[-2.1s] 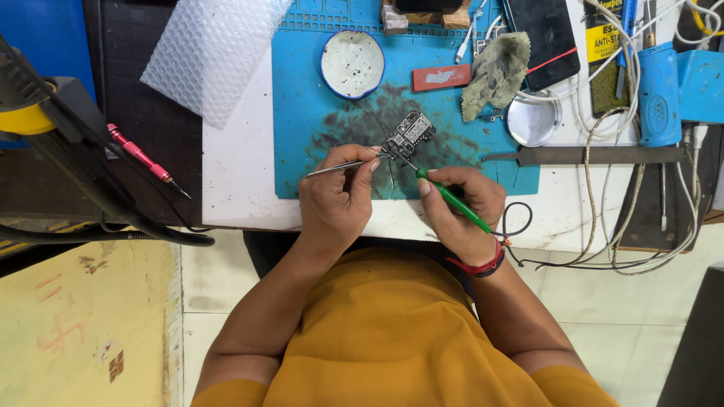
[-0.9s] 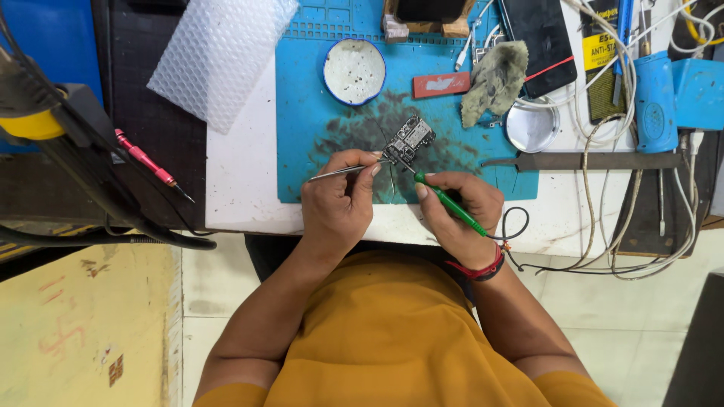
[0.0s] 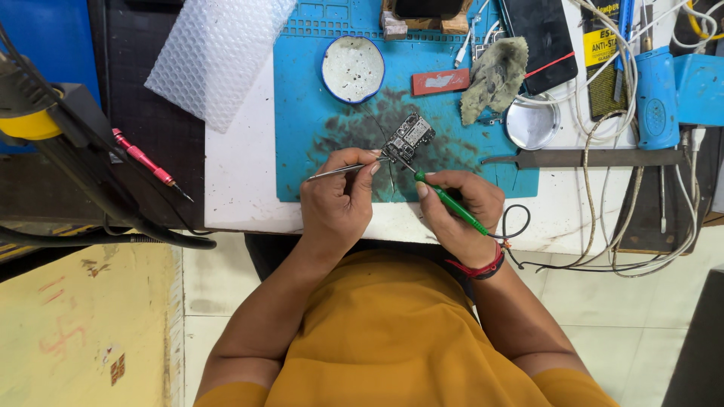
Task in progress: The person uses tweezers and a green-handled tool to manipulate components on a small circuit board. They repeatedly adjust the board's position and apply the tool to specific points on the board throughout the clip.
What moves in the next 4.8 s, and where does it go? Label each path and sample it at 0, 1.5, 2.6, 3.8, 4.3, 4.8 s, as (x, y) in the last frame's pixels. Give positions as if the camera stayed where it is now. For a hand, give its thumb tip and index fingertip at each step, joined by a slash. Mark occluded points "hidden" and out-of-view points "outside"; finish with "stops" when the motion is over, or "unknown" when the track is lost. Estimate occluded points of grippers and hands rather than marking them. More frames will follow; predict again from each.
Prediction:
green-handled soldering iron: (443, 197) (449, 193) (450, 194) (452, 195) (442, 187) (425, 166)
small circuit board: (408, 138) (408, 138) (408, 138) (408, 138) (408, 140) (394, 142)
right hand: (423, 185)/(430, 177) (429, 181)/(437, 174) (432, 179)/(440, 173) (435, 179)/(443, 174) (415, 183)/(427, 159) (397, 176)/(409, 142)

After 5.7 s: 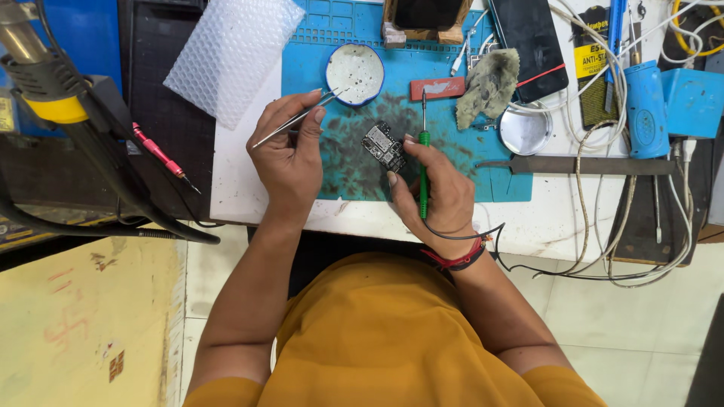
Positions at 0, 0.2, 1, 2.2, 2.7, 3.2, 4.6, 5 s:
metal tweezers: (296, 119) (295, 118) (296, 118) (342, 164) stops
green-handled soldering iron: (424, 164) (423, 165) (424, 168) (446, 205) (448, 206) (449, 202) (442, 207) (438, 211)
left hand: (322, 110)/(317, 94) (321, 106)/(317, 93) (322, 108)/(320, 98) (369, 160)/(368, 156) stops
right hand: (394, 179)/(408, 146) (393, 179)/(408, 147) (399, 176)/(411, 148) (428, 191)/(436, 189) (429, 190)/(437, 187) (431, 187)/(437, 184) (423, 198)/(431, 194) (422, 199)/(428, 193)

